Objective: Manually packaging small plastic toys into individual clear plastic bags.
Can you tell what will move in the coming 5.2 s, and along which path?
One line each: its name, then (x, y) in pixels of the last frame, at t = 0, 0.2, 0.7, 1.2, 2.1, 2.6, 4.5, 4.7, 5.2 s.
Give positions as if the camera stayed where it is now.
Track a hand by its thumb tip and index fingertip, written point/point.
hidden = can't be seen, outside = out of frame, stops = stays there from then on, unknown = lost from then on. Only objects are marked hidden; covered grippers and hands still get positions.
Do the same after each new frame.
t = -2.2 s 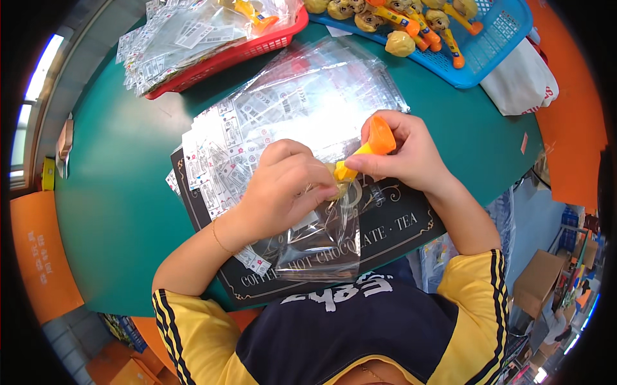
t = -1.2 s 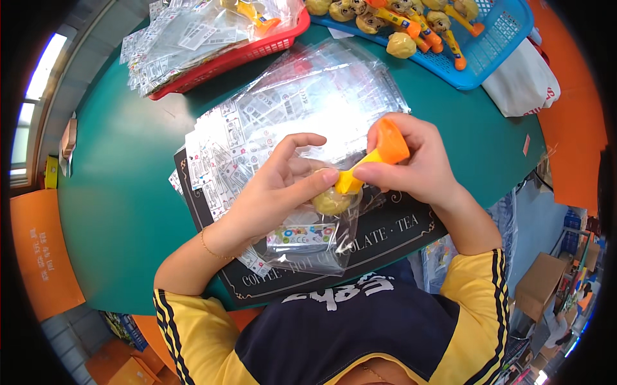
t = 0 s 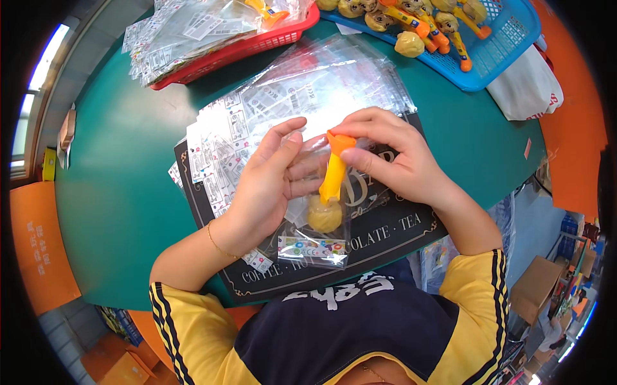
yellow doll-head toy with orange base: (333, 181) (320, 202) (326, 179) (350, 159) (330, 177) (364, 129) (389, 156) (389, 156) (366, 118)
clear plastic bag with colourful header: (318, 214) (311, 213) (319, 201) (341, 188) (309, 201) (180, 232) hidden hidden hidden
clear plastic bag with barcode label: hidden hidden hidden hidden (261, 264) (261, 264) (268, 239) (262, 247) (301, 230)
left hand: (297, 135)/(305, 124) (291, 135)/(301, 123) (298, 128)/(315, 125) (345, 224)/(355, 163) (303, 232)/(304, 181) (173, 236)/(177, 222) (201, 225)/(192, 210) (179, 221)/(171, 206) (319, 203)/(325, 161)
right hand: (347, 166)/(337, 139) (339, 185)/(331, 156) (361, 152)/(354, 144) (385, 123)/(374, 115) (372, 185)/(348, 150) (380, 142)/(376, 117) (259, 249)/(228, 248) (304, 252)/(282, 243) (403, 135)/(388, 116)

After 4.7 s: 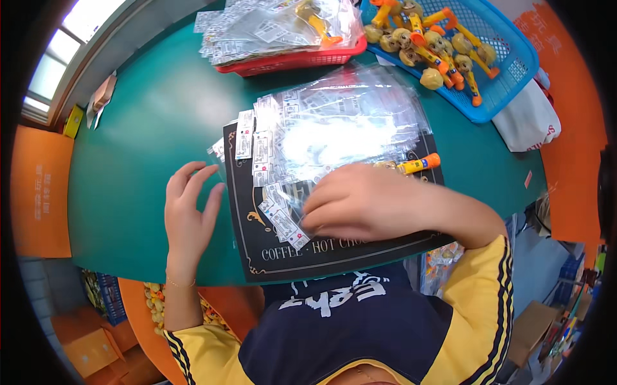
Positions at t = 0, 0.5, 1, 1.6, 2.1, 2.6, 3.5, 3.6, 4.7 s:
yellow doll-head toy with orange base: (409, 167) (394, 132) (352, 124) (348, 136) (384, 150) (377, 169) (376, 166) (376, 166) (365, 192)
clear plastic bag with barcode label: (301, 212) (331, 211) (336, 223) (337, 223) (340, 216) (339, 218) (338, 221) (338, 221) (341, 226)
left hand: (218, 187)/(215, 170) (347, 196)/(357, 161) (340, 190)/(346, 166) (343, 191)/(347, 177) (336, 179)/(344, 170) (344, 191)/(354, 180) (335, 154)/(348, 151) (334, 155)/(348, 151) (353, 170)/(365, 154)
right hand: (332, 228)/(315, 216) (421, 147)/(411, 132) (379, 126)/(374, 131) (376, 130)/(374, 135) (402, 140)/(404, 137) (387, 137)/(388, 151) (395, 169)/(396, 156) (394, 170)/(396, 158) (370, 162)/(371, 173)

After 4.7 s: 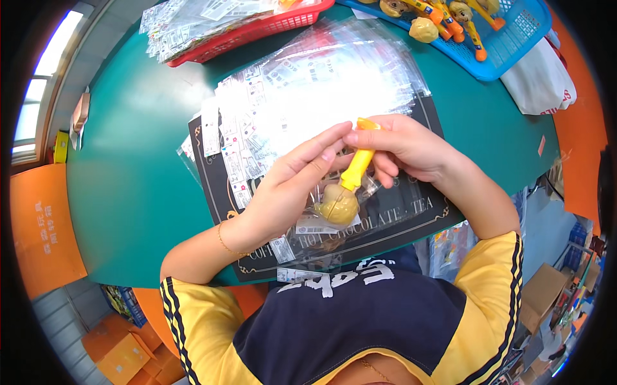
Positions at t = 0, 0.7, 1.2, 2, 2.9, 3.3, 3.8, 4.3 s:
yellow doll-head toy with orange base: (352, 173) (335, 175) (325, 170) (301, 215) (334, 208) (340, 211) (331, 226) (323, 217)
clear plastic bag with barcode label: (320, 226) (306, 223) (304, 219) (295, 222) (327, 212) (335, 213) (322, 229) (318, 224)
left hand: (331, 154)/(347, 129) (308, 132)/(314, 100) (294, 121)/(302, 98) (289, 114)/(300, 92) (321, 141)/(345, 141) (325, 143)/(351, 140) (335, 155)/(358, 153) (331, 151)/(356, 151)
right hand: (352, 140)/(356, 151) (344, 168)/(339, 149) (349, 154)/(339, 119) (344, 194)/(336, 178) (376, 156)/(368, 152) (380, 142)/(372, 138) (385, 210)/(356, 186) (360, 200)/(344, 177)

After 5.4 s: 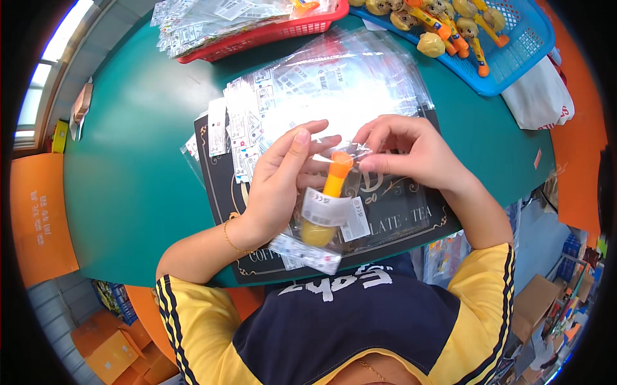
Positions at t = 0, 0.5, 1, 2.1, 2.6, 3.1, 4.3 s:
yellow doll-head toy with orange base: (329, 197) (342, 205) (359, 204) (365, 207) (362, 202) (354, 197) (345, 184)
clear plastic bag with barcode label: (325, 207) (338, 207) (355, 210) (363, 213) (362, 212) (354, 209) (345, 195)
left hand: (300, 132)/(325, 124) (306, 131)/(323, 121) (321, 141)/(332, 130) (333, 156)/(346, 149) (311, 132)/(335, 133) (296, 121)/(323, 123) (311, 147)/(313, 145)
right hand: (368, 170)/(374, 159) (368, 149)/(362, 135) (369, 143)/(363, 128) (411, 83)/(413, 76) (453, 270)/(453, 269) (427, 257)/(429, 259) (368, 141)/(369, 141)

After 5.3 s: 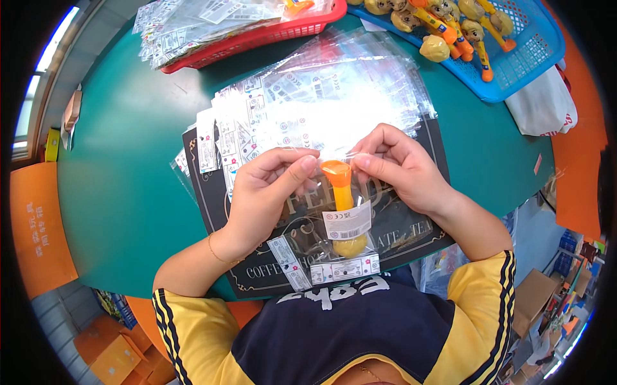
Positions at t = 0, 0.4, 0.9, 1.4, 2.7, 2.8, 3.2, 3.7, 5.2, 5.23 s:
yellow doll-head toy with orange base: (344, 208) (342, 211) (343, 211) (346, 205) (348, 199) (348, 199) (348, 195) (339, 195) (352, 190) (353, 190)
clear plastic bag with barcode label: (344, 218) (341, 220) (342, 220) (344, 217) (347, 209) (347, 209) (347, 206) (337, 205) (350, 199) (351, 199)
left hand: (307, 165)/(312, 155) (305, 166)/(308, 150) (308, 170)/(312, 157) (297, 166)/(301, 165) (289, 163)/(304, 166) (288, 163)/(304, 165) (310, 183)/(314, 152) (305, 176)/(311, 146) (302, 181)/(323, 156) (302, 181)/(322, 154)
right hand: (362, 161)/(363, 159) (366, 164)/(346, 147) (361, 163)/(348, 159) (371, 162)/(357, 158) (385, 153)/(379, 166) (384, 153)/(381, 166) (387, 149)/(377, 159) (385, 148)/(374, 159) (376, 156)/(381, 138) (376, 156)/(381, 137)

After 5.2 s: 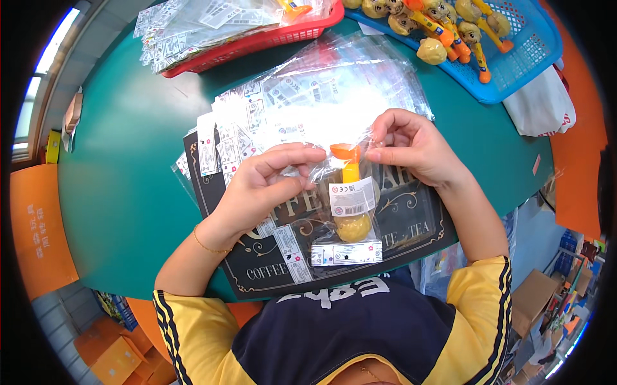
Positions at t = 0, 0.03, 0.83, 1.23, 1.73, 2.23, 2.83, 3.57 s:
yellow doll-head toy with orange base: (351, 192) (351, 191) (508, 188) stops
clear plastic bag with barcode label: (349, 200) (349, 200) (508, 191) stops
clear plastic bag with barcode label: (351, 223) (351, 223) (357, 229) (360, 227) (313, 207) (314, 244) (313, 244) (310, 249)
yellow doll-head toy with orange base: hidden hidden hidden (450, 49) (454, 34) (382, 141) (342, 147) (355, 168)
left hand: (301, 183)/(322, 158) (301, 183)/(321, 157) (336, 233)/(351, 190) (339, 229)/(340, 209) (301, 203)/(292, 175) (325, 228)/(330, 211) (316, 206)/(314, 190) (315, 213)/(310, 200)
right hand: (374, 158)/(379, 140) (374, 158)/(379, 140) (529, 151)/(528, 141) (447, 67)/(441, 46) (454, 35)/(455, 22) (391, 128)/(378, 140) (346, 148)/(331, 144) (362, 183)/(349, 160)

